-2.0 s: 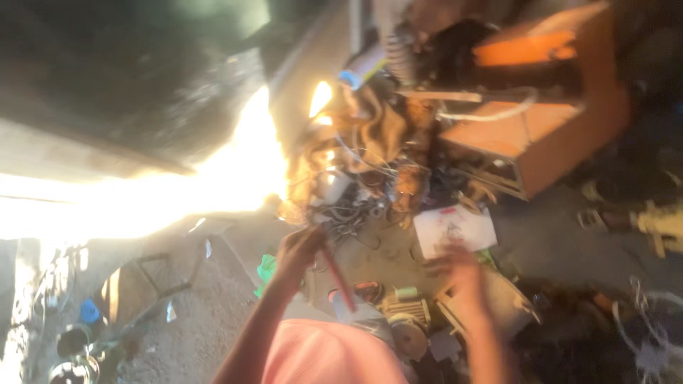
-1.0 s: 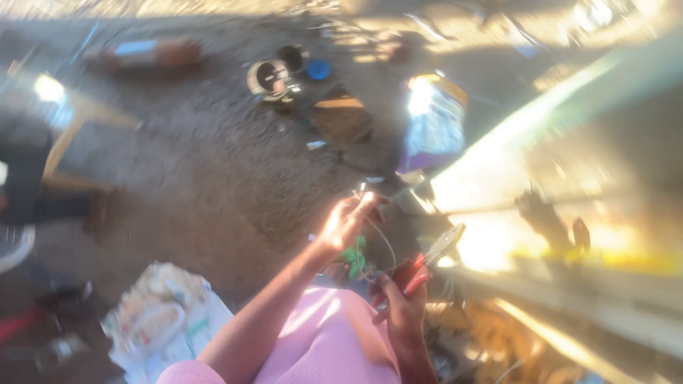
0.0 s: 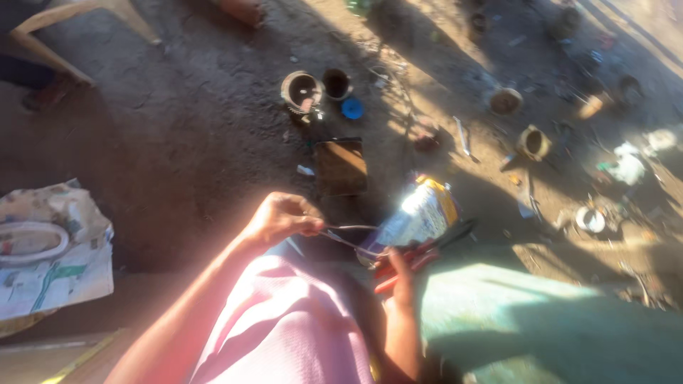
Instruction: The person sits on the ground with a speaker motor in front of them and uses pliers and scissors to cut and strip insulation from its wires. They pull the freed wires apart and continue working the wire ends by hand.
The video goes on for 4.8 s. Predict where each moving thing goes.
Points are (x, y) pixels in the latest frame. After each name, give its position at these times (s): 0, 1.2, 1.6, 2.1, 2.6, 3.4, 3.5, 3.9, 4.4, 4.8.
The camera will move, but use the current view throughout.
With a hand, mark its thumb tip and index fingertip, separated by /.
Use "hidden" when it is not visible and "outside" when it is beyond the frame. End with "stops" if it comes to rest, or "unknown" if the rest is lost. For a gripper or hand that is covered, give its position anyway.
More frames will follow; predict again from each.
red-handled pliers: (425, 254) (372, 66) (359, 67) (341, 113) (353, 76) (369, 60) (368, 61) (370, 68) (367, 105) (336, 123)
short white insulated wire: (361, 239) (323, 79) (335, 83) (328, 113) (321, 85) (346, 77) (346, 80) (348, 88) (325, 84) (323, 86)
left hand: (319, 223)/(317, 221) (286, 87)/(290, 83) (307, 91)/(310, 89) (303, 108)/(308, 105) (293, 84)/(294, 81) (330, 105)/(330, 102) (331, 109)/(332, 106) (331, 113)/(331, 111) (313, 106)/(310, 102) (310, 107)/(308, 104)
right hand: (391, 251)/(405, 244) (348, 76)/(358, 67) (350, 76)/(351, 73) (342, 119)/(343, 116) (342, 86)/(342, 82) (360, 67)/(360, 59) (358, 69)/(359, 60) (362, 74)/(359, 67) (355, 93)/(357, 89) (326, 119)/(325, 118)

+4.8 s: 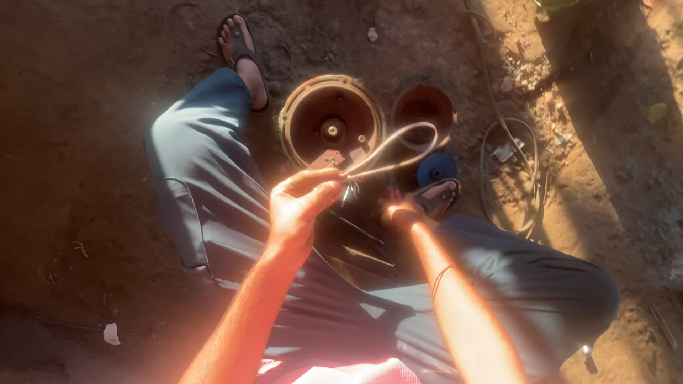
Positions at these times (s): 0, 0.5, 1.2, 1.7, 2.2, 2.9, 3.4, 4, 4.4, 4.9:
red-handled pliers: (392, 198) hidden hidden (378, 169) (378, 169) (378, 169) hidden hidden hidden hidden
short white insulated wire: (395, 150) (393, 170) (386, 230) (372, 228) (396, 198) (410, 213) (478, 210) (453, 206) (451, 207) (431, 222)
left hand: (334, 187)/(335, 174) (343, 188)/(350, 177) (380, 191)/(381, 178) (378, 196)/(381, 187) (296, 137)/(293, 129) (327, 146)/(331, 138) (298, 145)/(301, 134) (292, 145)/(301, 131) (297, 160)/(307, 141) (307, 147)/(308, 132)
right hand: (374, 189)/(375, 184) (465, 122)/(462, 115) (388, 199)/(384, 197) (381, 206)/(376, 202) (476, 159)/(472, 159) (448, 171)/(445, 166) (538, 157)/(538, 157) (496, 155)/(495, 157) (489, 156)/(489, 156) (447, 171)/(450, 167)

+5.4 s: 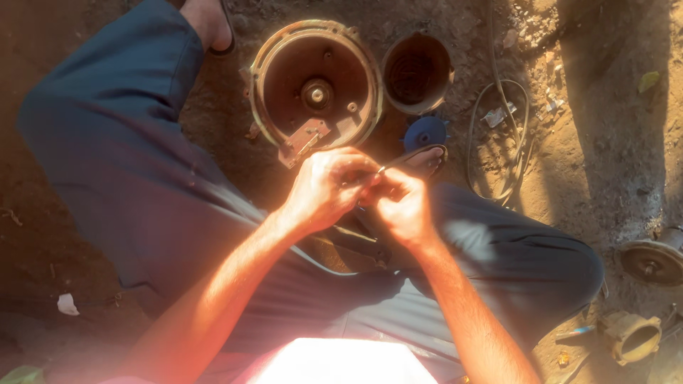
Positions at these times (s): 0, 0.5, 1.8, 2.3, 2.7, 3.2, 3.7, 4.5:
red-handled pliers: hidden hidden (450, 180) (426, 184) (430, 181) (421, 185) stops
short white insulated wire: (376, 176) (396, 199) (424, 159) (407, 152) (419, 154) (412, 151) (409, 151) (415, 151)
left hand: (373, 181)/(374, 173) (381, 211)/(397, 199) (414, 179)/(416, 146) (410, 160)/(408, 113) (408, 161)/(406, 151) (403, 156)/(400, 160) (402, 154)/(400, 158) (404, 155)/(404, 156)
right hand: (367, 195)/(366, 185) (375, 152)/(373, 153) (451, 216)/(448, 190) (425, 226)/(425, 204) (419, 223)/(428, 207) (418, 223)/(423, 204) (417, 220)/(418, 206) (410, 218)/(416, 205)

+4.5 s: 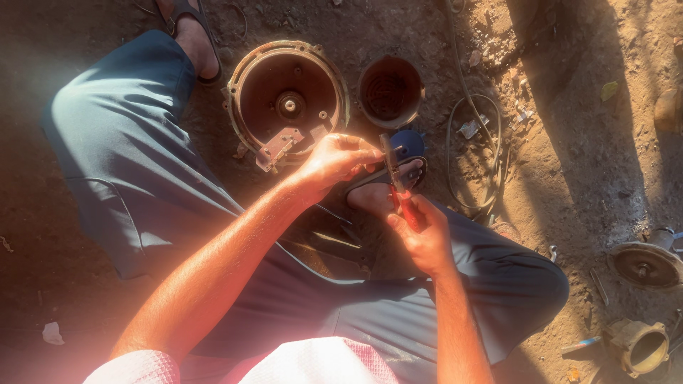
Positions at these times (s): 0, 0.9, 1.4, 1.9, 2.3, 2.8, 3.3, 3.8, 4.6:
left hand: (376, 157)/(377, 159) (379, 158)/(379, 159) (380, 162)/(379, 162) (378, 162)/(375, 162) (381, 160)/(380, 160) (379, 163)/(379, 162) (392, 160)/(395, 161) (386, 153)/(388, 158) (387, 152)/(377, 160)
right hand: (389, 218)/(394, 206) (391, 218)/(394, 205) (388, 219)/(392, 202) (391, 219)/(389, 202) (391, 218)/(393, 203) (392, 218)/(396, 205) (398, 216)/(402, 202) (385, 210)/(385, 190) (379, 209)/(384, 187)

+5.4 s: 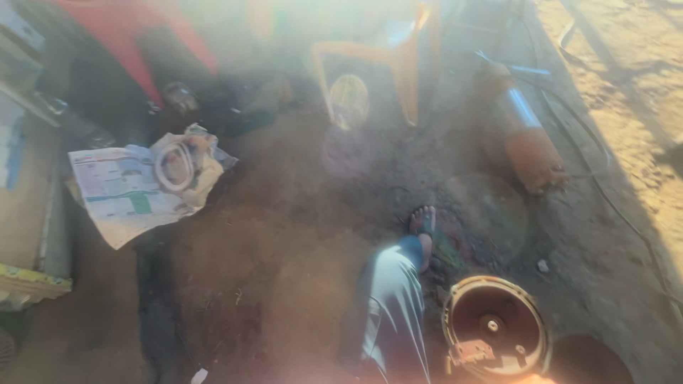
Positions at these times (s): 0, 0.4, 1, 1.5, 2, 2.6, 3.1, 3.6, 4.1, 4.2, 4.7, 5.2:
left hand: outside outside outside outside outside (570, 377)/outside outside outside/(587, 370) outside outside outside outside

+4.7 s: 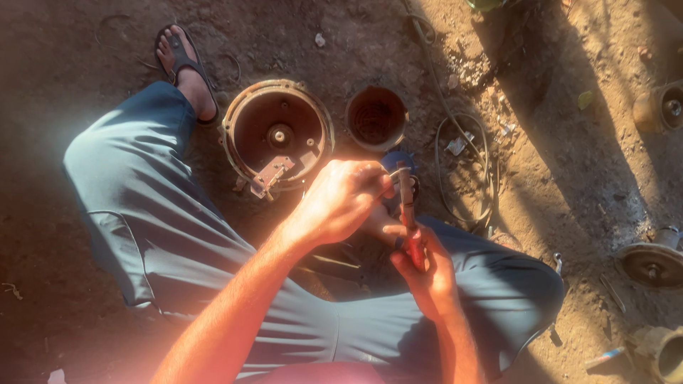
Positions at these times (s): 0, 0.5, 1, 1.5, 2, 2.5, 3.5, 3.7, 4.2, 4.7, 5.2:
red-handled pliers: (409, 218) (403, 213) (404, 213) (403, 212) (408, 217) (419, 217) (391, 215) (390, 213) (390, 213) (394, 212) (416, 217)
short white insulated wire: (393, 174) (351, 234) (382, 187) (340, 161) (385, 186) (388, 198) (365, 173) (367, 185) (358, 186) (369, 185) (356, 162)
left hand: (381, 183)/(382, 191) (385, 190)/(383, 206) (370, 200)/(381, 195) (373, 199)/(376, 193) (395, 209)/(387, 184) (393, 206)/(376, 197) (367, 178)/(367, 183) (368, 189)/(368, 191) (371, 200)/(362, 195) (380, 196)/(349, 191) (372, 183)/(347, 181)
right hand: (395, 256)/(398, 234) (391, 255)/(397, 235) (393, 248)/(398, 238) (398, 253)/(399, 240) (402, 246)/(403, 228) (411, 221)/(413, 201) (393, 250)/(391, 232) (391, 250)/(390, 235) (388, 250)/(392, 239) (397, 236)/(398, 213) (415, 221)/(414, 205)

